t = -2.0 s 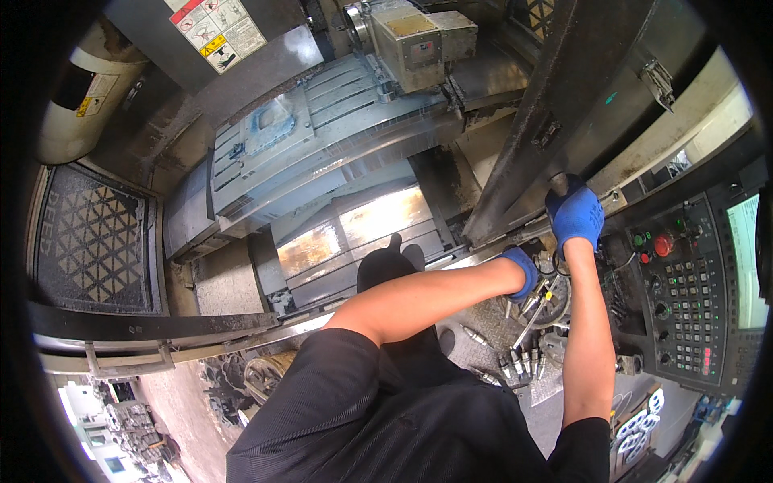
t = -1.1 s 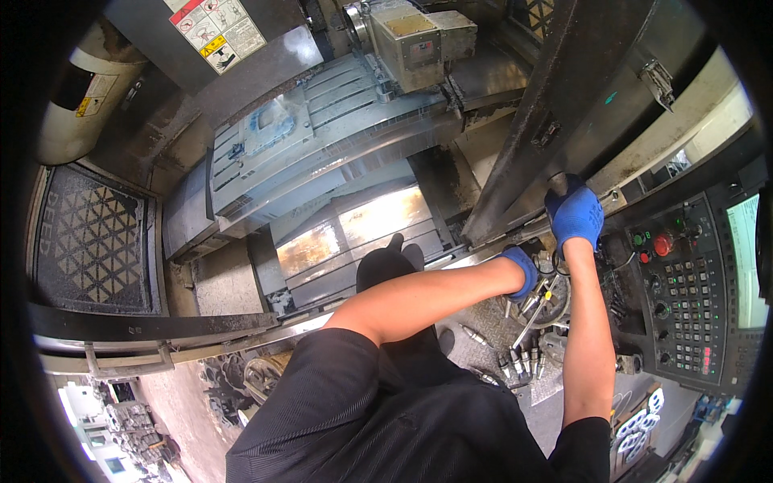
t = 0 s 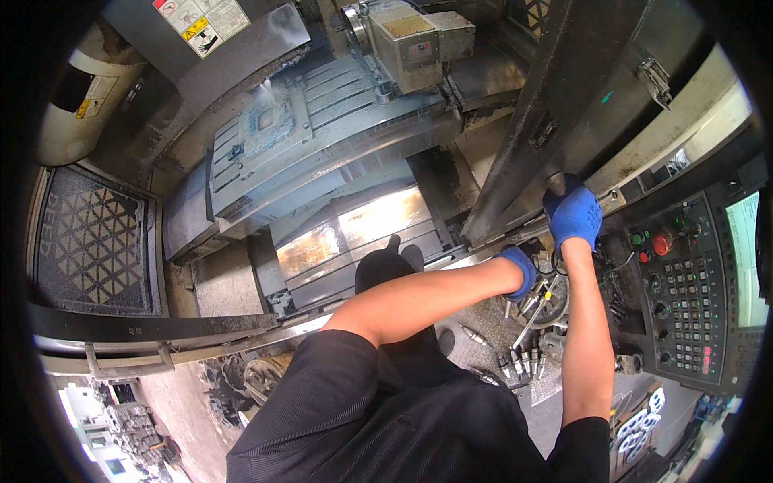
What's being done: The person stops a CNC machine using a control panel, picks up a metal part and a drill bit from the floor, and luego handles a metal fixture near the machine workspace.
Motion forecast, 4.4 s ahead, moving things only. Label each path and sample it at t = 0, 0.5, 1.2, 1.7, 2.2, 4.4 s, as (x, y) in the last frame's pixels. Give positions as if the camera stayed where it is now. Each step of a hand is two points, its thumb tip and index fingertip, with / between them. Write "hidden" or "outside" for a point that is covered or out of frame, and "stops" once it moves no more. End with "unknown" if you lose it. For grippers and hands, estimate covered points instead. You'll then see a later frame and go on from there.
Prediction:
right hand: (553, 186)/(560, 182) (552, 186)/(559, 180) (551, 201)/(555, 204) (545, 186)/(542, 185) (546, 184)/(542, 182) unknown

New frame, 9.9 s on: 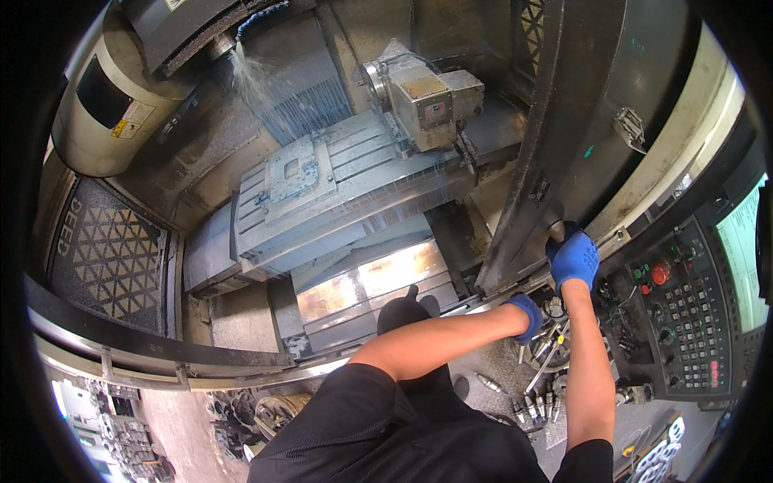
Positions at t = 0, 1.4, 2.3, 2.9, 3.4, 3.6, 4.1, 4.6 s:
right hand: (557, 235)/(561, 227) (557, 236)/(562, 228) (557, 237)/(564, 230) (543, 237)/(546, 229) (543, 237)/(553, 223) (556, 277)/(576, 260) (639, 299)/(650, 289) (649, 290)/(654, 291)

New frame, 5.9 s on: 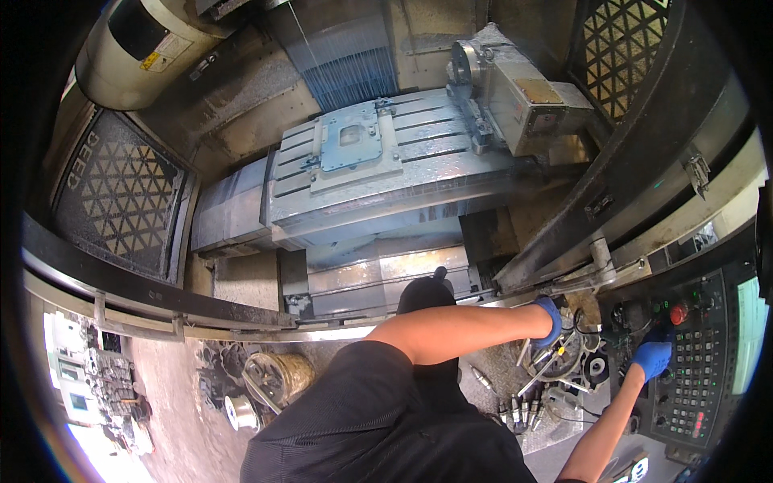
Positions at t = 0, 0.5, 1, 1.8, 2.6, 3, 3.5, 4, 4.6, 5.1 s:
black rotary selector knob: (670, 355) (670, 355) (670, 355) (670, 355) (670, 355) (670, 355) (651, 319) stops
left hand: (533, 340)/(539, 333) (509, 321)/(515, 316) (499, 315)/(507, 310) (494, 319)/(504, 302) stops
right hand: (663, 325)/(667, 326) (644, 311)/(648, 316) (637, 308)/(639, 312) (588, 321)/(592, 322) (652, 339)/(642, 317) (654, 324)/(645, 306) (656, 319)/(647, 311) (655, 312)/(644, 331) (644, 306)/(635, 320) (652, 309)/(641, 324)

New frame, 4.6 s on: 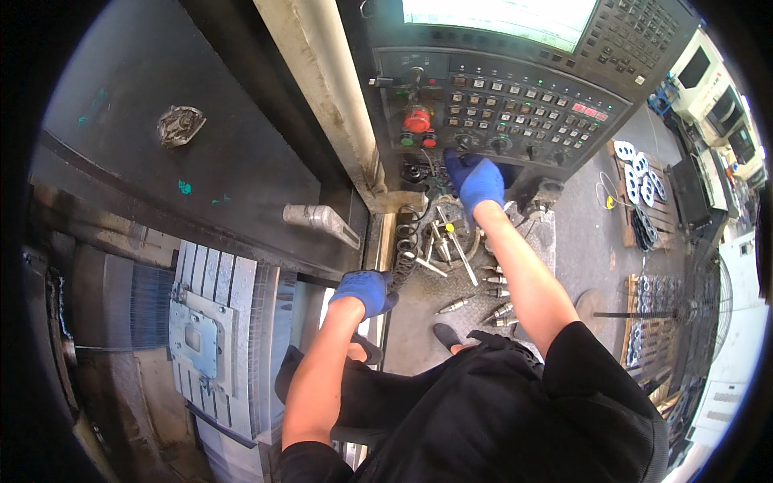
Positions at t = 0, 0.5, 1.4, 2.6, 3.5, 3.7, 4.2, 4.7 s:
left hand: (396, 296)/(387, 276) (398, 298)/(389, 280) (410, 310)/(400, 291) (368, 382)/(366, 370) (372, 394)/(369, 395) (386, 386)/(382, 385) (430, 355)/(427, 351) (472, 339)/(467, 336)
right hand: (447, 151)/(459, 161) (454, 144)/(466, 157) (468, 176)/(469, 188) (528, 389)/(527, 397) (492, 447)/(488, 450) (502, 437)/(498, 440) (526, 404)/(519, 406) (520, 372)/(511, 373)

